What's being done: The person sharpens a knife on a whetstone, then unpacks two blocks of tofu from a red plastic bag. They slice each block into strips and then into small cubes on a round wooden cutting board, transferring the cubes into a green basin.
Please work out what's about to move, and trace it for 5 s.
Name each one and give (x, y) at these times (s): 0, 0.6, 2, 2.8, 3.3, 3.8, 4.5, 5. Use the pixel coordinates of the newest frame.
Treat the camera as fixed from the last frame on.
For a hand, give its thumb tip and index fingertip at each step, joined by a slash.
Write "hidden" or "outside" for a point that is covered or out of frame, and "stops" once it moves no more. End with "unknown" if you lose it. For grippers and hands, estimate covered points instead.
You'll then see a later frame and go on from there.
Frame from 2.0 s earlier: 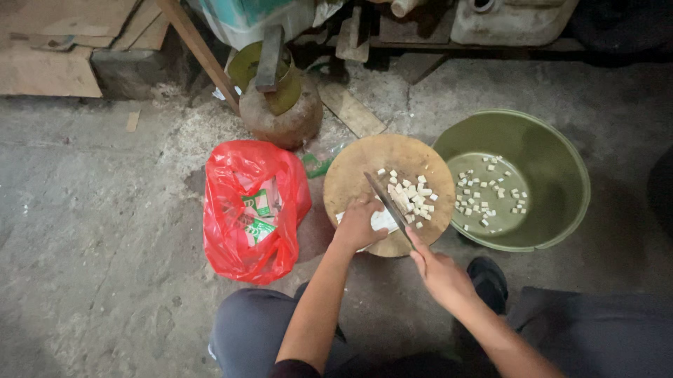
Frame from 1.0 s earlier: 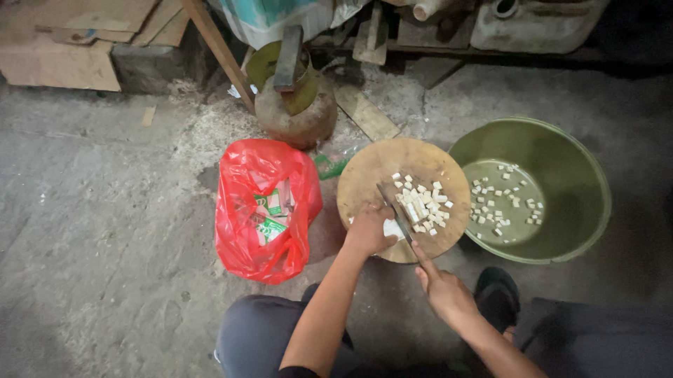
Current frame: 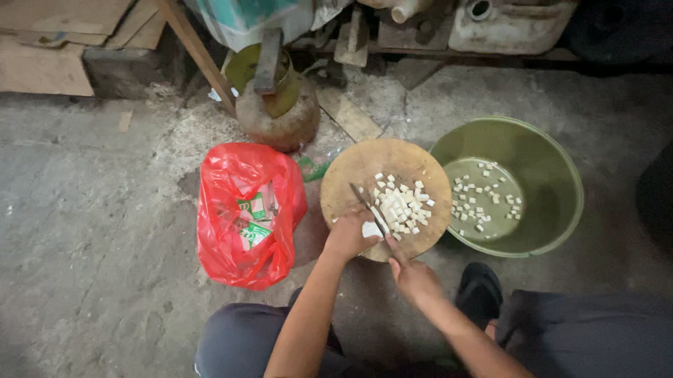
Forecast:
large kitchen knife: (375, 215) (395, 201) (457, 189) (455, 190) (412, 209) (413, 212) (407, 208) (408, 201)
white tofu block cut into strips: (370, 229) (372, 235) (367, 233) (408, 214) (404, 214) (400, 215) stops
pile of tofu cubes: (403, 205) (416, 197) (466, 181) (485, 203) (485, 203) hidden hidden hidden
left hand: (376, 241)/(371, 221) (376, 251)/(369, 217) (370, 249)/(363, 207) (412, 232)/(400, 196) (412, 232)/(399, 196) (399, 233)/(397, 201) (404, 237)/(401, 207) (401, 235)/(399, 208)
right hand: (389, 262)/(388, 236) (411, 240)/(412, 221) (468, 223)/(472, 204) (453, 222)/(464, 201) (421, 256)/(424, 231) (425, 253)/(428, 228) (425, 265)/(427, 236) (427, 241)/(427, 216)

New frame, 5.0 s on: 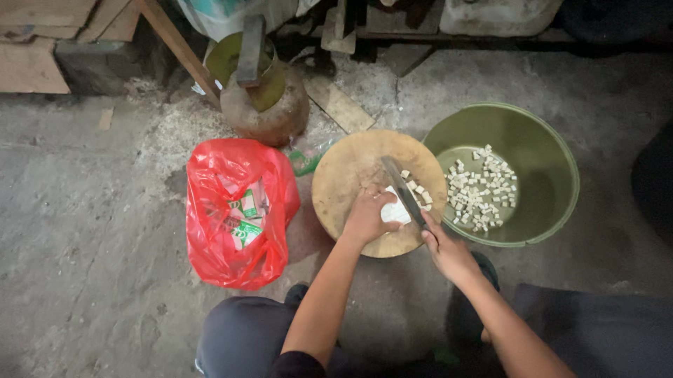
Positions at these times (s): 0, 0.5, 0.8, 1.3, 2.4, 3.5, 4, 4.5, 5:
large kitchen knife: (404, 194) (398, 203) (398, 201) (394, 203) (396, 200) (396, 204) (390, 208) (389, 205) (391, 210)
left hand: (398, 230)/(395, 202) (398, 229)/(393, 203) (397, 228)/(390, 209) (390, 232)/(388, 208) (390, 231)/(385, 206) (391, 233)/(381, 206) stops
right hand: (424, 235)/(424, 209) (411, 251)/(411, 222) (419, 240)/(419, 218) (412, 256)/(412, 226) (413, 245)/(415, 221) (411, 252)/(413, 224) (407, 261)/(407, 231) (409, 242)/(407, 219) (411, 253)/(411, 229)

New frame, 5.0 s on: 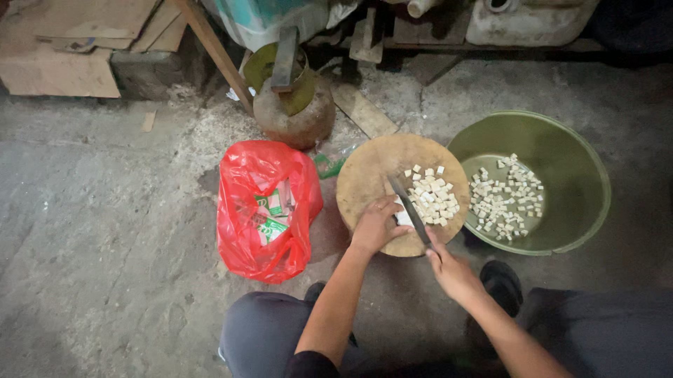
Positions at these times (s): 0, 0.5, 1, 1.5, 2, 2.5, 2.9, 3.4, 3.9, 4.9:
large kitchen knife: (409, 209) (407, 204) (406, 206) (406, 208) (403, 207) (402, 202) (404, 209) (402, 196) (504, 159) (561, 164)
pile of tofu cubes: (433, 196) (433, 196) (433, 196) (433, 196) (433, 196) (433, 196) (433, 196) (433, 196) (431, 198) (506, 177)
left hand: (409, 230)/(400, 209) (411, 229)/(401, 208) (411, 229)/(400, 210) (404, 232)/(400, 210) (404, 231)/(400, 210) (404, 232)/(401, 212) (405, 231)/(402, 210) (406, 226)/(400, 206) (441, 239)/(412, 179) (530, 208)/(535, 168)
right hand: (427, 252)/(429, 228) (422, 249)/(423, 226) (424, 255)/(426, 229) (424, 257)/(426, 231) (421, 258)/(423, 231) (416, 256)/(418, 228) (418, 259)/(421, 233) (420, 231)/(420, 208) (536, 210)/(534, 183) (587, 249)/(594, 222)

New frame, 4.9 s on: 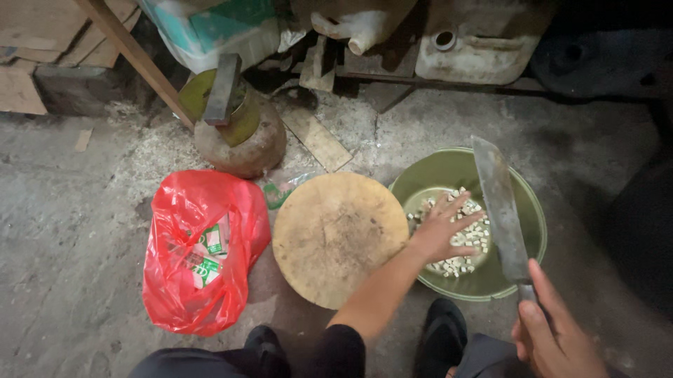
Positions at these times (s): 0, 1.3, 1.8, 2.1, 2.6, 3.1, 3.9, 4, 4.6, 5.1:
large kitchen knife: (503, 215) (392, 248) (402, 223) (461, 211) (404, 201) (389, 213) (359, 225) (352, 226) (314, 256) (368, 182)
whole white tofu block: hidden (232, 269) (221, 248) (227, 218) (345, 297) (352, 324) (357, 315) (355, 318) (354, 325) (368, 263)
green and clear plastic wrapper: hidden (232, 269) (223, 245) (230, 217) (349, 300) (354, 326) (358, 317) (357, 320) (355, 329) (370, 266)
left hand: (477, 256)/(481, 214) (232, 274)/(214, 295) (231, 249)/(217, 252) (244, 236)/(224, 221) (338, 298)/(344, 266) (342, 325)/(342, 279) (348, 316)/(345, 287) (346, 317)/(345, 287) (352, 331)/(354, 310) (323, 296)/(343, 261)
right hand: (528, 306)/(535, 275) (435, 292)/(434, 267) (446, 284)/(443, 259) (470, 281)/(455, 266) (390, 316)/(416, 286) (379, 326)/(421, 297) (375, 321)/(399, 300) (375, 327)/(399, 300) (375, 354)/(389, 320) (397, 263)/(393, 283)

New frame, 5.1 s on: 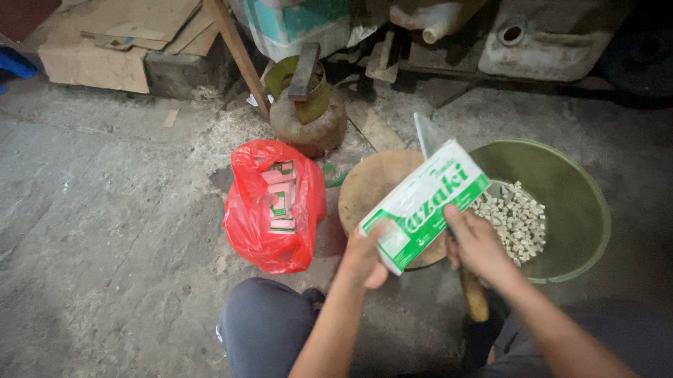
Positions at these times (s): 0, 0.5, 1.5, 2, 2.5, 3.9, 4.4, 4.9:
large kitchen knife: (428, 142) (413, 150) (364, 192) (331, 217) (396, 235) (410, 189) stops
whole white tofu block: (424, 206) (422, 203) (419, 198) (374, 220) (298, 205) (400, 230) (425, 252) (412, 258)
green and clear plastic wrapper: (426, 208) (425, 206) (423, 200) (379, 222) (302, 205) (504, 281) (479, 247) (472, 240)
left hand: (387, 219)/(403, 200) (401, 225)/(399, 202) (387, 222)/(397, 202) (352, 192)/(398, 194) (263, 197)/(300, 169) (394, 221)/(388, 199) (421, 246)/(423, 225) (391, 228)/(419, 209)
right hand: (449, 211)/(442, 232) (425, 239)/(424, 247) (408, 273)/(408, 267) (390, 284)/(393, 292) (453, 266)/(439, 280) (496, 242)/(467, 237) (466, 212)/(461, 214) (480, 198)/(471, 209)

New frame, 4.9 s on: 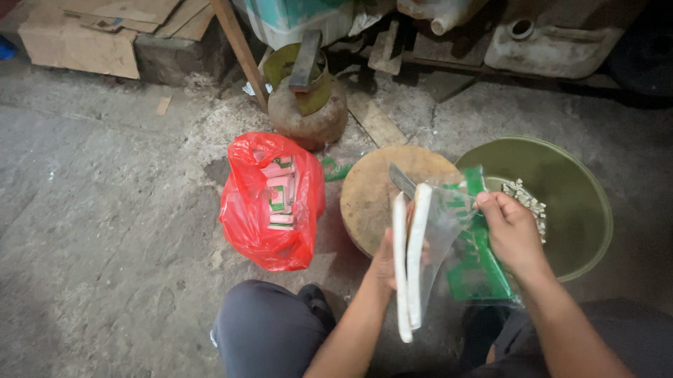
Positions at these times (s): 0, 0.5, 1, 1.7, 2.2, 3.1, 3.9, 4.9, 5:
large kitchen knife: (405, 184) (405, 184) (405, 184) (405, 184) (431, 188) (438, 226) (436, 224) (417, 195) (416, 194)
whole white tofu block: (411, 259) (378, 241) (397, 227) (395, 227) (395, 227) (406, 217) stops
green and clear plastic wrapper: (470, 242) (476, 254) (500, 220) (380, 179) (349, 152) stops
left hand: (391, 228)/(418, 208) (376, 223)/(399, 218) (400, 201)/(366, 193) (379, 175)/(381, 167) (333, 144)/(302, 122) (406, 242)/(388, 231) (427, 273)/(379, 222) (414, 247)/(393, 180) (415, 246)/(396, 177)
right hand: (482, 199)/(472, 210) (494, 214)/(500, 226) (531, 209)/(524, 208) (477, 215)/(470, 204) (478, 259)/(457, 233) (453, 277)/(459, 247) (448, 270)/(454, 251) (432, 257)/(433, 229) (428, 248)/(429, 222)

